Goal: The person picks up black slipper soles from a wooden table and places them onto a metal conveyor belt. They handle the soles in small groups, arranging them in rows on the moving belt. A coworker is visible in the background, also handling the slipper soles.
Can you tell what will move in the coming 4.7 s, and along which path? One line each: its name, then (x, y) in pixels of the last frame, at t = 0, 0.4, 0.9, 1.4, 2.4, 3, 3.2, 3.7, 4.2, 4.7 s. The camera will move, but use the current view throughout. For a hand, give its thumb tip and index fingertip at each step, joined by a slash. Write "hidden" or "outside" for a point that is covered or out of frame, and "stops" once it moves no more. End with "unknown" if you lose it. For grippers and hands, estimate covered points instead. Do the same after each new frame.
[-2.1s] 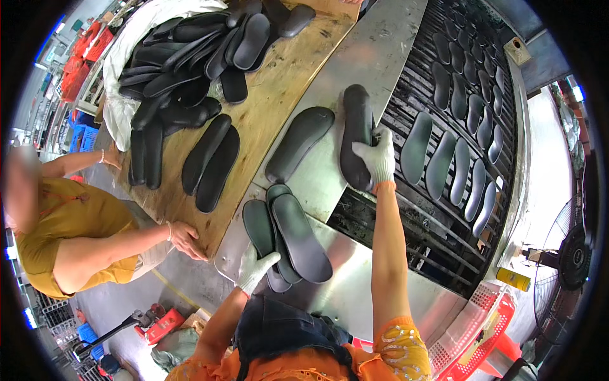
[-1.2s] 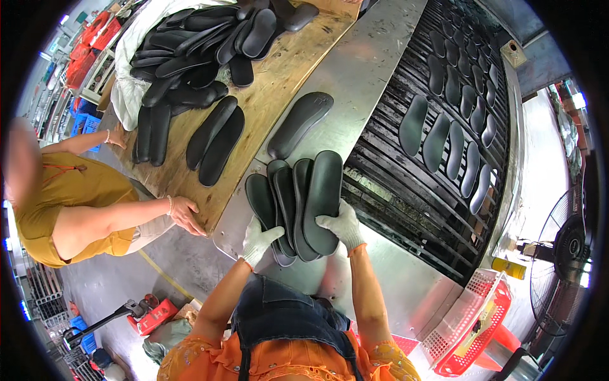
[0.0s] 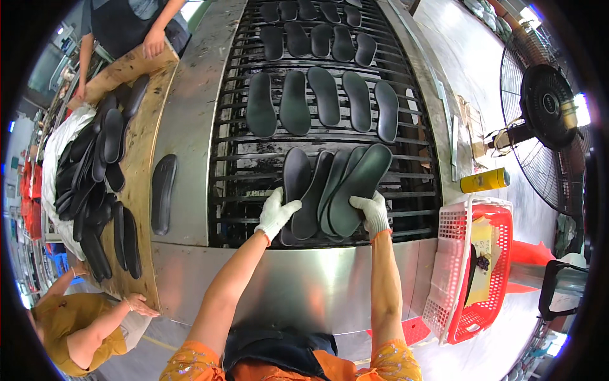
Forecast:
black slipper sole: (296, 183) (282, 189) (279, 183) (277, 179) (270, 148) stops
black slipper sole: (312, 195) (313, 184) (313, 184) (315, 171) (308, 160) (313, 135) stops
black slipper sole: (332, 189) (350, 133) stops
black slipper sole: (348, 176) (367, 193) (379, 137) stops
black slipper sole: (360, 189) (381, 186) (405, 190) (399, 170) stops
black slipper sole: (163, 193) (163, 193) (163, 193) (163, 193) (163, 193) (163, 193) (163, 193) (162, 181) (165, 241) (170, 248)
black slipper sole: (131, 243) (131, 243) (131, 243) (131, 243) (131, 243) (131, 243) (131, 243) (137, 239) (159, 255) (165, 257)
black slipper sole: (119, 234) (119, 234) (119, 234) (119, 234) (119, 234) (119, 234) (120, 231) (127, 227) (146, 243) (156, 251)
left hand: (298, 204)/(291, 193) (277, 199)/(275, 188) (272, 190)/(271, 180) (265, 192)/(256, 178) (270, 211)/(261, 197) (162, 242)/(151, 234) (137, 242)/(122, 236) (135, 245)/(124, 235) (154, 260)/(153, 252) (163, 262)/(169, 248)
right hand: (352, 201)/(354, 189) (382, 198)/(383, 192) (412, 198)/(413, 193) (296, 216)/(292, 196) (317, 209)/(315, 199) (237, 262)/(232, 252) (202, 249)/(201, 221) (168, 212)/(167, 180) (174, 255)/(180, 239) (173, 263)/(176, 249)

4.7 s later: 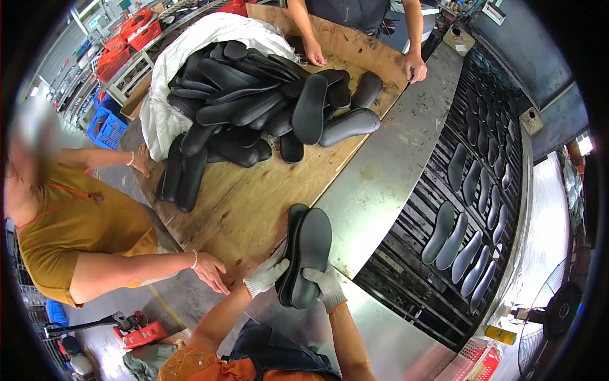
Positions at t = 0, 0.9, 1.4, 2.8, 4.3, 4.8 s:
black slipper sole: (311, 255) (343, 260) (349, 260) (369, 287) (470, 287) (471, 286)
black slipper sole: (296, 257) (330, 258) (335, 256) (352, 278) (460, 274) (459, 268)
black slipper sole: (290, 246) (323, 250) (328, 248) (355, 269) (446, 269) (446, 269)
black slipper sole: (309, 109) (319, 115) (331, 159) (340, 292) (428, 265) (430, 261)
left hand: (288, 259)/(290, 245) (295, 129)/(288, 116) (309, 185)/(302, 163) (322, 292)/(322, 269) (407, 259)/(409, 246) (408, 257)/(411, 243)
right hand: (303, 270)/(307, 255) (333, 281)/(334, 261) (338, 280)/(339, 261) (358, 301)/(361, 276) (446, 297)/(467, 291) (450, 299)/(467, 289)

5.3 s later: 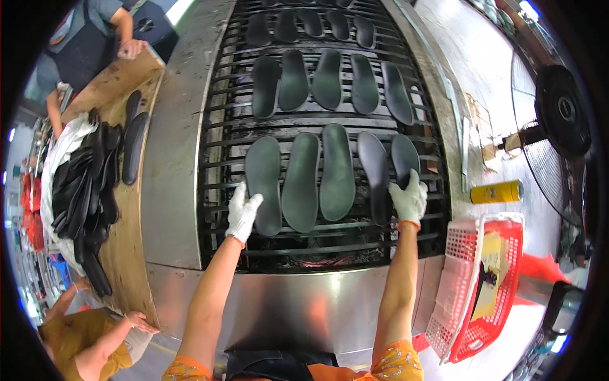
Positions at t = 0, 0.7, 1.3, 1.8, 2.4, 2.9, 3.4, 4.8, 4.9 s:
black slipper sole: (405, 167) (389, 101) stops
black slipper sole: (265, 185) (255, 103) stops
black slipper sole: hidden hidden (72, 201) (83, 192) (98, 217) (146, 274) (155, 300) (272, 233) (282, 222)
black slipper sole: hidden hidden hidden hidden hidden (160, 312) (181, 334) (285, 258) (296, 246)
black slipper sole: hidden hidden hidden (103, 191) (121, 199) (167, 258) (172, 284) (317, 216) (329, 209)
black slipper sole: hidden hidden hidden hidden hidden (150, 243) (158, 280) hidden hidden
black slipper sole: hidden hidden (106, 210) (105, 208) (116, 211) (157, 263) (168, 290) (335, 227) (346, 218)
left hand: (260, 196)/(255, 180) (230, 245)/(226, 234) (94, 221)/(87, 217) (83, 203)/(82, 203) (115, 230)/(115, 220) (178, 295)/(177, 283) (189, 308)/(189, 299) (286, 239)/(286, 226) (290, 230)/(289, 218)
right hand: (395, 187)/(416, 171) (295, 248)/(298, 234) (183, 250)/(182, 236) (122, 209)/(134, 195) (126, 214)/(139, 192) (185, 284)/(196, 255) (208, 296)/(208, 278) (337, 231)/(341, 218) (348, 224)/(352, 215)

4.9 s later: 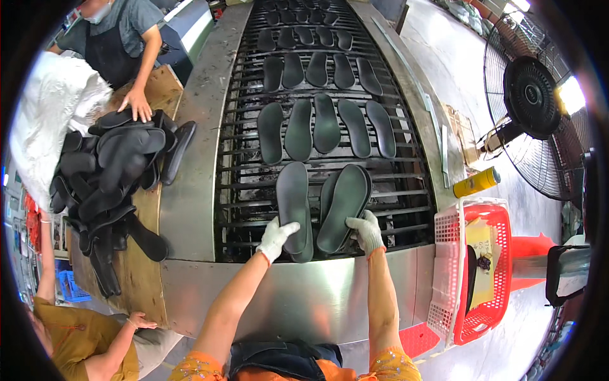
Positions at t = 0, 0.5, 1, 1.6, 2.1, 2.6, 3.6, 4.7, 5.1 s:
black slipper sole: (293, 207) (269, 212) (265, 210) (262, 138) stops
black slipper sole: (304, 233) (297, 213) (294, 152) stops
black slipper sole: (329, 205) (327, 149) stops
black slipper sole: (344, 208) (366, 194) (393, 197) (374, 134) stops
black slipper sole: hidden (218, 155) (218, 155) (195, 144) (154, 177) (153, 252) (202, 296) (216, 288) (228, 282)
black slipper sole: hidden (187, 226) (187, 226) (187, 226) (187, 226) (189, 260) (216, 300) (221, 295) (223, 289)
black slipper sole: hidden hidden hidden hidden (202, 286) (202, 286) (202, 278) (236, 293) (231, 289)
black slipper sole: hidden hidden hidden hidden hidden hidden hidden (157, 286) (183, 285)
left hand: (297, 225)/(296, 217) (274, 230)/(272, 224) (271, 224)/(268, 221) (231, 253)/(224, 244) (207, 249)/(200, 244) (208, 264)/(210, 253) (209, 299)/(190, 288) (181, 293)/(165, 284) (184, 291)/(173, 284)
right hand: (347, 220)/(350, 213) (353, 218)/(379, 201) (382, 210)/(400, 201) (231, 179)/(237, 152) (211, 203)/(209, 179) (214, 269)/(213, 251) (247, 307)/(245, 290) (251, 303)/(247, 288) (251, 300)/(249, 282)

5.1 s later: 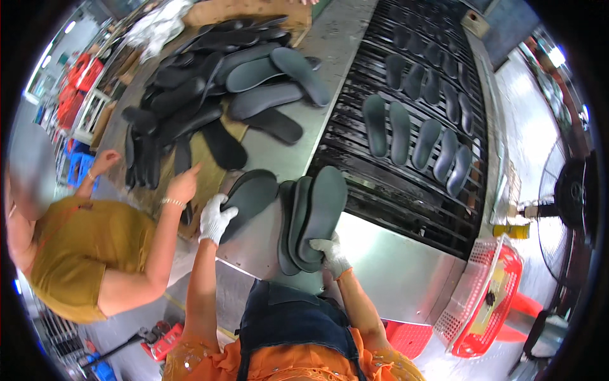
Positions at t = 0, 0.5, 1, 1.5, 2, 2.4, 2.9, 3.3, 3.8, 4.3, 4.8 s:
black slipper sole: (323, 213) (364, 220) (440, 204) (448, 209) (455, 216) (455, 192) stops
black slipper sole: (301, 221) (340, 223) (421, 205) (432, 210) (439, 193) stops
black slipper sole: (286, 227) (316, 225) (399, 207) (414, 184) stops
black slipper sole: (247, 203) (304, 228) (389, 195) (369, 184) (357, 174) (376, 130) stops
black slipper sole: (243, 186) (292, 205) (348, 185) (395, 169) stops
black slipper sole: hidden hidden hidden (266, 205) (266, 205) (266, 205) (266, 205) (258, 209) (322, 149) (304, 80) (268, 110)
black slipper sole: hidden (212, 200) (212, 200) (212, 200) (212, 200) (212, 200) (212, 200) (213, 202) (239, 230) (268, 209) (264, 149)
black slipper sole: (301, 76) (301, 76) (301, 76) (301, 76) (301, 76) (301, 76) (301, 76) (301, 76) (301, 76) (287, 71) (286, 116)
black slipper sole: (274, 125) (274, 125) (274, 125) (274, 125) (274, 125) (274, 125) (274, 125) (274, 125) (274, 125) (274, 125) (287, 150)
left hand: (234, 211)/(224, 199) (291, 231)/(287, 225) (375, 194)/(370, 190) (351, 181)/(349, 179) (340, 172)/(337, 170) (339, 188)/(334, 176) (273, 218)/(269, 210) (219, 216)/(202, 208) (239, 226)/(233, 223) (264, 228)/(262, 226) (260, 162)/(261, 159)
right hand: (311, 243)/(312, 225) (339, 246)/(344, 229) (414, 224)/(418, 211) (431, 228)/(433, 220) (444, 234)/(446, 230) (431, 241)/(439, 237) (333, 223)/(341, 204) (282, 216)/(283, 195) (329, 162)/(331, 156) (311, 93)/(319, 89) (279, 142)/(278, 127)

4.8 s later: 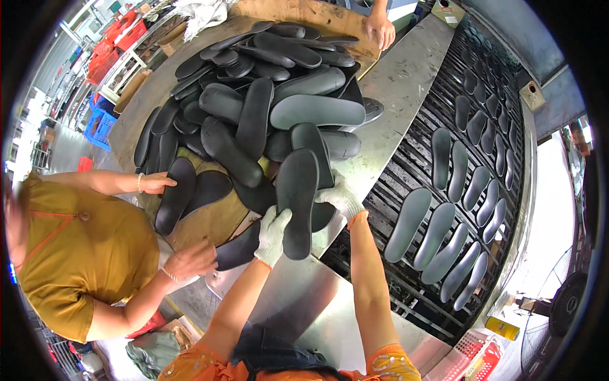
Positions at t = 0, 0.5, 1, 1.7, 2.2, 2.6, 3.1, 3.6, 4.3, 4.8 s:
black slipper sole: (313, 157) (333, 251) (320, 289) (331, 310) (412, 307) (427, 306) (439, 309) (455, 310) stops
black slipper sole: (297, 202) (271, 245) (265, 260) (308, 299) (397, 292) (395, 279) (381, 264) (382, 263) (393, 255) (393, 255)
black slipper sole: (238, 249) (238, 249) (283, 254) (293, 279) (389, 305) (398, 293) (403, 287) (403, 287) (414, 268) (416, 266)
black slipper sole: (332, 172) (314, 237) (309, 273) hidden hidden (418, 296) (427, 297) (446, 298) stops
black slipper sole: (322, 211) (302, 234) (299, 265) hidden hidden (424, 301) (433, 290) stops
left hand: (289, 214)/(290, 208) (262, 248)/(256, 244) (256, 260)/(246, 254) (295, 302)/(293, 286) (380, 287)/(378, 274) (375, 272)/(371, 265) (359, 256)/(356, 251) (360, 257)/(357, 247) (341, 285)/(341, 275) (297, 289)/(297, 279)
right hand: (315, 198)/(318, 176) (334, 270)/(332, 246) (314, 306)/(322, 285) (324, 318)/(334, 305) (403, 313)/(407, 304) (423, 312)/(426, 308) (440, 316)/(442, 313) (400, 311)/(416, 302) (382, 300)/(388, 290) (339, 316)/(348, 303)

